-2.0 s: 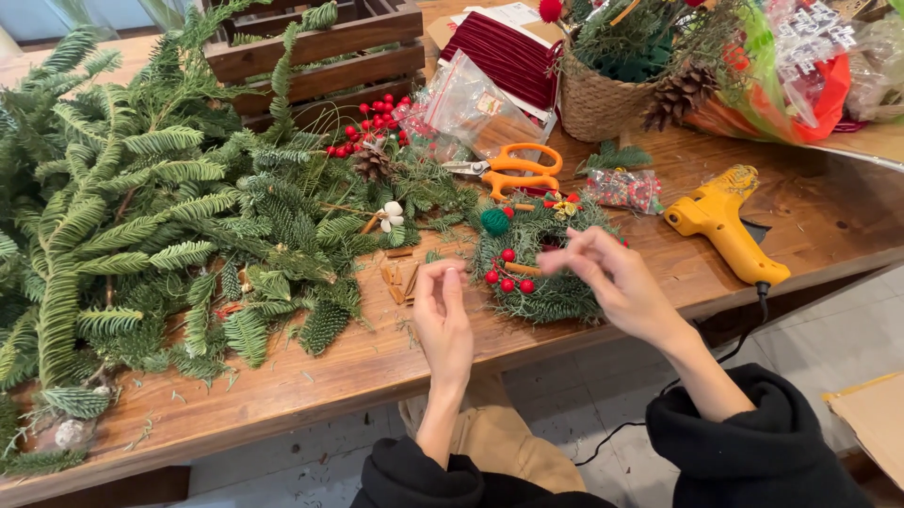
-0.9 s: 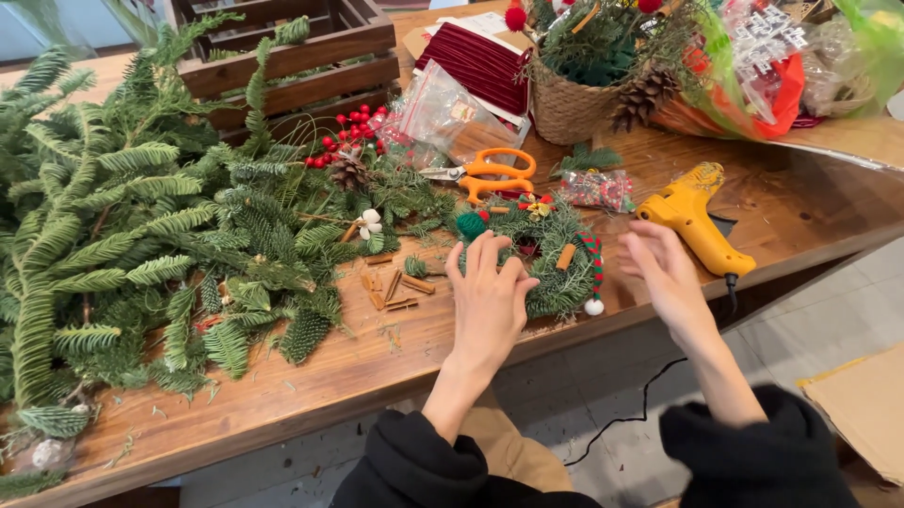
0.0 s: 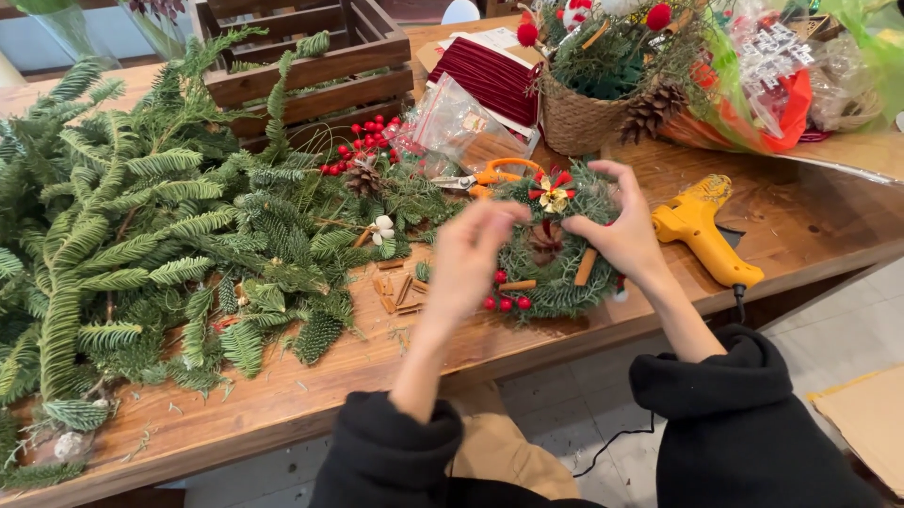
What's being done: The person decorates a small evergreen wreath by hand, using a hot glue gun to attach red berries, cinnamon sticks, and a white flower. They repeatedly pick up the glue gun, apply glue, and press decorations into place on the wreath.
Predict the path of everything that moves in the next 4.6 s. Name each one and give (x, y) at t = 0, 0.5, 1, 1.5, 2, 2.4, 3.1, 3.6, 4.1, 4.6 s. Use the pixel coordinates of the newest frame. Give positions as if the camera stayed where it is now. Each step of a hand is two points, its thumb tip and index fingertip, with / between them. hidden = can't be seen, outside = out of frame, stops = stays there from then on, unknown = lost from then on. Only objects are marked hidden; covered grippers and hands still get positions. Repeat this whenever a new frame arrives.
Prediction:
white flower: (383, 230) (383, 230) (383, 230) (383, 230) (383, 230) (358, 227) (491, 273) (498, 269) (495, 273) (493, 279)
left hand: (506, 217)/(512, 239) (42, 416)/(25, 407) (329, 252)/(341, 271) (363, 250)/(377, 250) (370, 225)/(371, 216) (355, 257)/(350, 238) (481, 272)/(488, 267) (487, 271)/(496, 268) (487, 274)/(495, 273) (485, 277)/(494, 278)
right hand: (568, 224)/(593, 163) (579, 218)/(596, 171) (587, 223)/(607, 174) (580, 223)/(600, 179) (578, 222)/(599, 180) (586, 224)/(610, 177) (590, 228)/(612, 185) (582, 227)/(610, 182) (609, 196)/(606, 174) (626, 183)/(597, 168)

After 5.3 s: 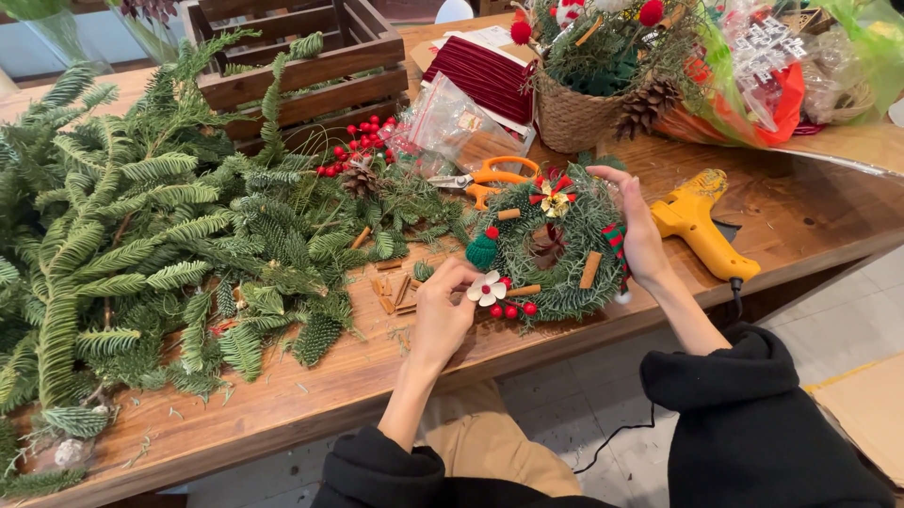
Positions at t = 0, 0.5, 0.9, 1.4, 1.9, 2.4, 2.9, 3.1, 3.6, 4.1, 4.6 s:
small decorated evergreen wreath: (548, 247) (539, 271) stops
white flower: (486, 289) (374, 270) (340, 280) (340, 280) (315, 287) (341, 286) (338, 287) (342, 281) (342, 271) (304, 277) (481, 282)
orange-handled scissors: (484, 181) (484, 181) (490, 184) (496, 153) (472, 326) (426, 341) (415, 341) (409, 337) (396, 332) (366, 315) (363, 316)
left hand: (479, 284)/(487, 285) (403, 278)/(382, 273) (372, 283)/(335, 248) (352, 291)/(335, 264) (335, 292)/(301, 273) (367, 291)/(325, 276) (361, 289)/(326, 274) (332, 285)/(323, 270) (333, 277)/(319, 264) (294, 287)/(280, 274) (475, 284)/(463, 266)
right hand: (635, 178)/(589, 167) (594, 186)/(584, 179) (522, 185)/(509, 164) (503, 170)/(487, 138) (443, 290)/(424, 322) (392, 304)/(397, 363) (385, 294)/(398, 361) (383, 288)/(399, 354) (373, 296)/(382, 333) (376, 313)/(385, 274) (696, 240)/(719, 229)

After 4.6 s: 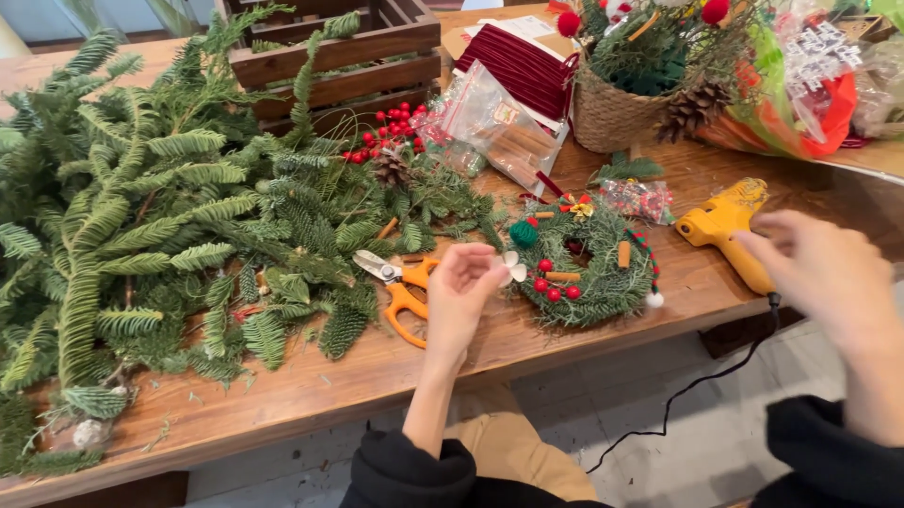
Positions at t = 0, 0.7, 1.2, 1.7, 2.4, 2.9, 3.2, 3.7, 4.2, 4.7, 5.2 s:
white flower: (510, 268) (533, 273) (527, 269) (523, 273) (472, 253) (500, 266) (499, 266) (502, 269) (486, 260) (507, 272) (513, 271)
yellow hot glue gun: (727, 226) (724, 225) (757, 217) (834, 244) (659, 319) (648, 322) (650, 321) (657, 322) (721, 280) (750, 218) (732, 214)
left hand: (505, 270)/(492, 251) (529, 273)/(521, 257) (521, 267)/(513, 251) (522, 275)/(515, 259) (463, 262)/(451, 229) (497, 270)/(479, 238) (497, 270)/(477, 237) (498, 272)/(481, 239) (482, 264)/(461, 238) (504, 275)/(489, 250) (513, 275)/(505, 256)
right hand: (731, 238)/(754, 229) (723, 271)/(757, 231) (752, 260)/(777, 237) (777, 332)/(765, 272) (638, 381)/(613, 345) (628, 382)/(605, 345) (633, 381)/(609, 346) (640, 380)/(618, 344) (682, 320)/(680, 279) (737, 249)/(770, 223) (723, 244)/(757, 216)

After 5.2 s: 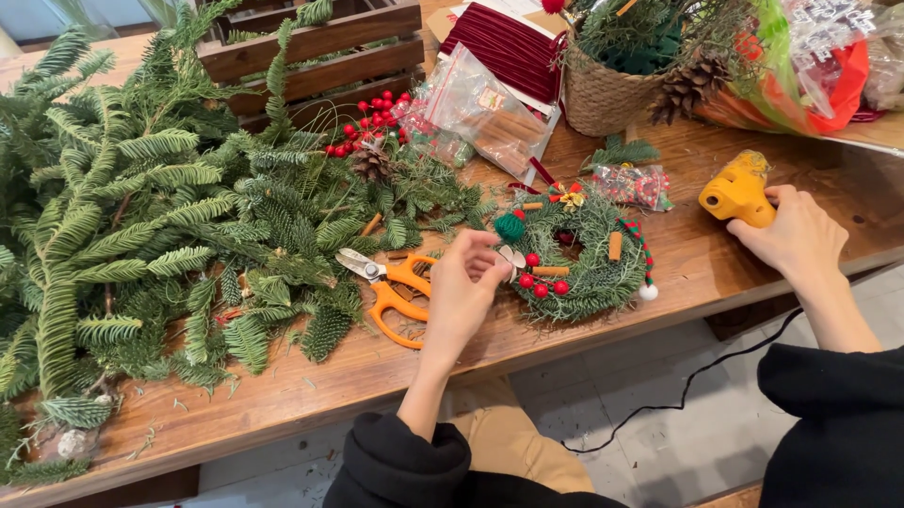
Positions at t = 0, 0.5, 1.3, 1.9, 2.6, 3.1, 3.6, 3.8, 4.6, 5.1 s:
small decorated evergreen wreath: (572, 255) (572, 255) (569, 250) (584, 221) (582, 216) (582, 216) (587, 215) (588, 215) (597, 210) (602, 210)
white flower: (510, 261) (519, 267) (525, 260) (524, 253) (529, 243) (526, 242) (524, 241) (526, 241) (524, 244) (520, 248)
left hand: (509, 265)/(501, 245) (508, 267)/(521, 264) (520, 268)/(519, 263) (503, 260)/(493, 239) (526, 253)/(513, 241) (525, 253)/(514, 239) (517, 254)/(504, 226) (522, 247)/(512, 228) (520, 241)/(484, 201) (526, 210)/(502, 202)
right hand: (732, 225)/(768, 195) (708, 207)/(730, 178) (596, 223)/(629, 210) (617, 224)/(666, 183) (617, 221)/(661, 185) (617, 222)/(662, 185) (618, 221)/(661, 186) (617, 221)/(662, 185) (614, 220)/(669, 180) (611, 222)/(674, 180)

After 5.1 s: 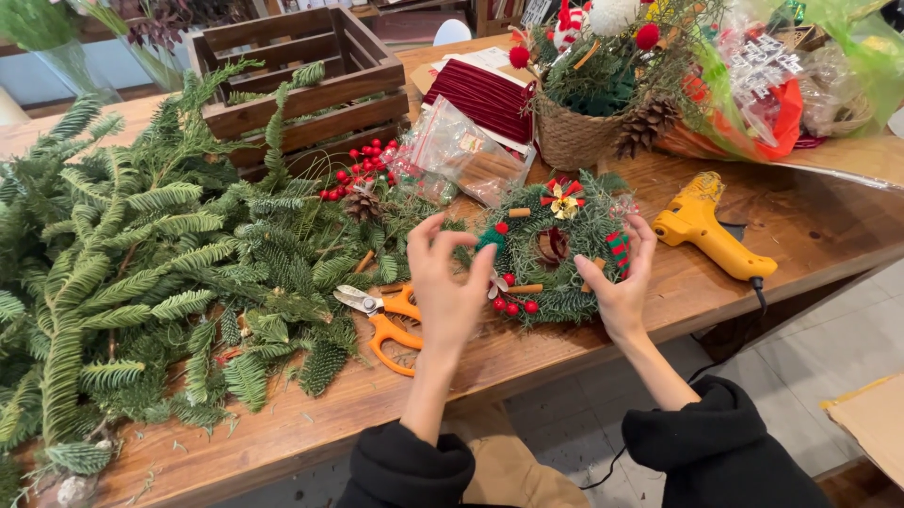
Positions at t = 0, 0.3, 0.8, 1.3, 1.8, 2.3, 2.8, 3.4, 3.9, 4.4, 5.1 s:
small decorated evergreen wreath: (554, 250) (554, 248) (550, 248) (546, 246) (545, 246) (545, 246) (546, 248) (545, 248) (547, 247) (542, 244) (527, 238)
left hand: (497, 250)/(474, 243) (527, 250)/(508, 246) (168, 138)/(189, 142) (493, 289)/(476, 264) (502, 282)/(486, 276) (478, 283)/(467, 262) (493, 281)/(490, 277) (497, 280)/(490, 279) (488, 281)/(486, 278) (472, 213)/(473, 206) (499, 232)/(463, 198)
right hand: (579, 256)/(633, 215) (573, 256)/(628, 215) (575, 253)/(622, 213) (570, 250)/(623, 209) (569, 251)/(620, 210) (569, 250)/(621, 210) (569, 251)/(621, 210) (569, 254)/(617, 213) (572, 253)/(621, 213) (569, 247)/(619, 199) (556, 283)/(559, 274)

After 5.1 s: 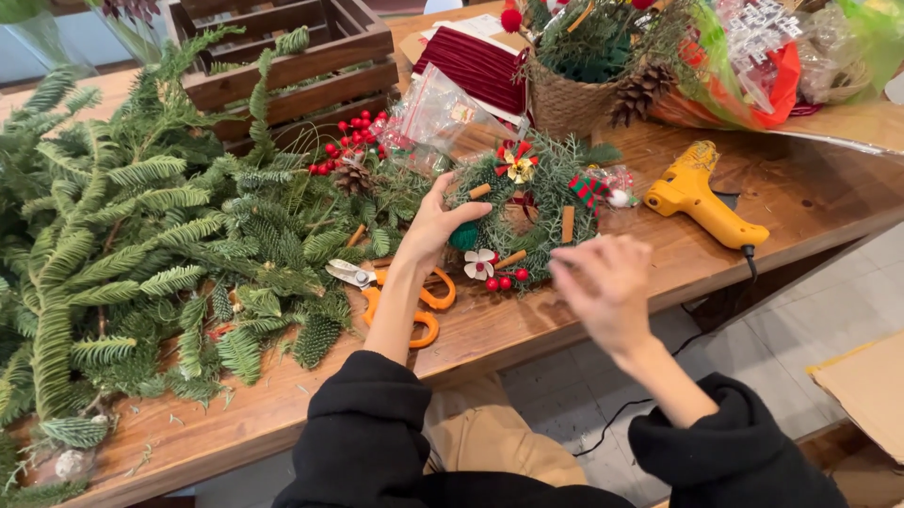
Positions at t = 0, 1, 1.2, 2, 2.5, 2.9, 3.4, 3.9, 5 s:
small decorated evergreen wreath: (523, 214) (520, 217) (520, 218) (519, 214) (522, 219) (523, 221) (526, 230) (543, 236) (559, 218)
white flower: (479, 262) (478, 267) (478, 267) (475, 265) (476, 270) (476, 272) (474, 282) (483, 286) (497, 245)
left hand: (494, 208)/(457, 174) (494, 208)/(455, 173) (496, 209)/(455, 175) (483, 207)/(452, 174) (491, 213)/(464, 175) (489, 209)/(465, 173) (488, 229)/(471, 171) (431, 212)/(442, 205) (442, 224)/(446, 240)
right hand: (552, 261)/(555, 251) (542, 276)/(541, 284) (595, 305)/(595, 302) (552, 278)/(558, 263) (542, 265)/(542, 267) (770, 241)/(752, 237) (577, 229)/(611, 158) (569, 239)/(575, 197) (593, 207)/(600, 193)

